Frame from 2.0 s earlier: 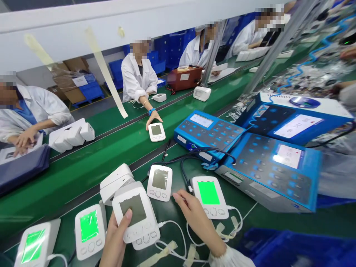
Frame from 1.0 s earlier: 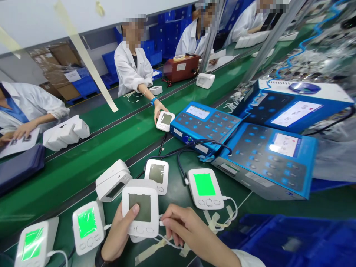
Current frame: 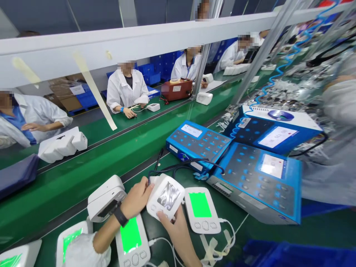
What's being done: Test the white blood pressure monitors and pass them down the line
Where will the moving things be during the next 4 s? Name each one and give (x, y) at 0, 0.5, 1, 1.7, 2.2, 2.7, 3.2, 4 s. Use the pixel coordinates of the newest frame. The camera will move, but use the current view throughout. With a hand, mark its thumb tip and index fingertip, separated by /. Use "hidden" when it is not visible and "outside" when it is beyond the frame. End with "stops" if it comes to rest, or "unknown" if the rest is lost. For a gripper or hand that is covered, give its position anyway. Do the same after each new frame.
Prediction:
white blood pressure monitor: (166, 197) (163, 202) (162, 205) (179, 202) (157, 195) (157, 194) (157, 193) (155, 197)
white blood pressure monitor: (155, 180) (155, 180) (155, 180) (155, 172) (127, 146) (114, 154) stops
white blood pressure monitor: (107, 205) (107, 205) (107, 205) (107, 205) (107, 205) (107, 205) (108, 200) (83, 259)
left hand: (152, 182)/(147, 190) (149, 181)/(153, 179) (152, 187)/(156, 188) (160, 178)/(153, 155) (133, 149)/(130, 138) (104, 179)/(107, 171) (110, 203)/(108, 192) (87, 251)/(85, 232)
right hand: (160, 210)/(167, 194) (157, 215)/(164, 200) (156, 220)/(160, 203) (168, 210)/(174, 196) (156, 204)/(165, 188) (157, 202)/(167, 186) (157, 203)/(167, 186) (157, 208)/(163, 191)

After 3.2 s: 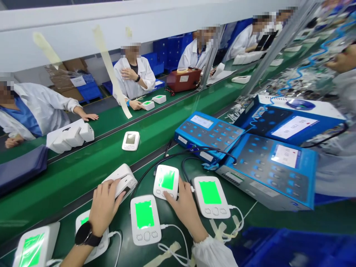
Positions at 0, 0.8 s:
white blood pressure monitor: (123, 186) (105, 241)
left hand: (123, 190)/(119, 180) (106, 231)/(102, 215)

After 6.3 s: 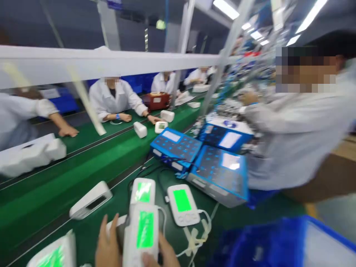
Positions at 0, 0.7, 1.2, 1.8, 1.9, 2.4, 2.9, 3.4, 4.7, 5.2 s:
white blood pressure monitor: (142, 234) (119, 242) (121, 243) (121, 241) (118, 243) stops
white blood pressure monitor: (119, 230) (70, 172) (125, 129) stops
white blood pressure monitor: (91, 201) (91, 201) (97, 186) (66, 219) outside outside outside outside outside outside
white blood pressure monitor: (53, 254) (53, 254) (53, 254) (53, 254) (53, 254) (53, 254) (53, 254) (53, 254) (53, 254) (20, 265)
left hand: (125, 242)/(116, 214) (80, 170)/(73, 157) (100, 172)/(100, 162) (78, 208)/(69, 199) (20, 255)/(20, 248) outside outside outside unknown
right hand: (143, 254)/(143, 229) (127, 251)/(127, 220) (127, 251)/(129, 222) (127, 255)/(128, 225) outside/(106, 249) outside outside outside outside outside/(61, 265)

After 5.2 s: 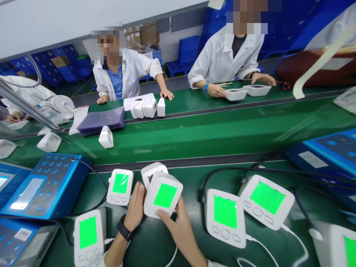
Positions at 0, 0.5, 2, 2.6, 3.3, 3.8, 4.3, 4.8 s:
white blood pressure monitor: (153, 171) (177, 129) stops
white blood pressure monitor: (106, 137) (106, 137) (106, 137) (142, 138) (75, 222) (86, 208) (71, 215) (117, 193)
left hand: (143, 183)/(148, 189) (147, 191)/(148, 199) (163, 121)/(163, 118) (138, 144)/(136, 137) (72, 209)/(80, 203) (88, 193)/(101, 191) (95, 197)/(100, 198) (113, 181)/(118, 185)
right hand: (159, 207)/(168, 188) (161, 211)/(165, 194) (169, 206)/(178, 183) (165, 203)/(174, 183) (124, 197)/(127, 208) (117, 209)/(117, 211) unknown

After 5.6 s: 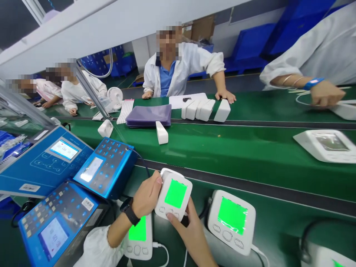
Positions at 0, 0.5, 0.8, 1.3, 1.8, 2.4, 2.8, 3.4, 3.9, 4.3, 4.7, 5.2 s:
white blood pressure monitor: (174, 197) (170, 200) (168, 205) (166, 207) (171, 190) (173, 193) stops
white blood pressure monitor: (169, 174) (169, 174) (169, 174) (164, 148) (174, 145) stops
white blood pressure monitor: (162, 133) (162, 133) (162, 133) (162, 133) (213, 142) outside outside (106, 254) outside (123, 266) (130, 249) (126, 250)
left hand: (160, 176)/(158, 187) (161, 189)/(156, 197) (157, 174)/(157, 181) (165, 141)/(162, 136) (195, 138)/(195, 131) (103, 238)/(110, 220) (104, 257)/(104, 247) (103, 240)/(109, 229) (111, 249)/(118, 247) (109, 250)/(125, 234) (119, 216)/(121, 231) (122, 244)/(124, 246)
right hand: (170, 209)/(179, 190) (167, 215)/(176, 191) (168, 219)/(176, 193) (168, 223)/(177, 195) (173, 200)/(184, 181) (174, 204)/(185, 185) (150, 242)/(152, 252) (144, 247)/(147, 264) outside outside/(144, 241) (142, 265)/(149, 223) (140, 264)/(147, 220)

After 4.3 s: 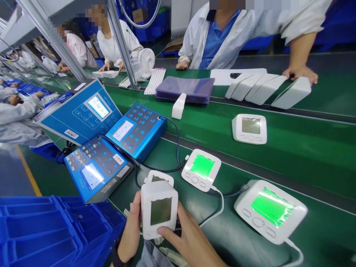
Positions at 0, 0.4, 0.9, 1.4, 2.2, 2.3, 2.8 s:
white blood pressure monitor: (159, 210) (161, 201) (157, 198) (151, 206) (142, 197) (146, 196) (154, 202)
white blood pressure monitor: (160, 179) (160, 179) (160, 179) (156, 176) (190, 119) (200, 114) (195, 116)
left hand: (138, 196)/(149, 188) (147, 173)/(146, 186) (148, 195)/(148, 197) (156, 173)/(157, 167) (194, 130)/(174, 107) (211, 114)/(204, 97) (205, 104)/(219, 96)
right hand: (163, 229)/(165, 199) (163, 215)/(170, 187) (160, 214)/(169, 184) (162, 230)/(171, 191) (155, 228)/(163, 187) (164, 219)/(172, 185) (168, 214)/(176, 185)

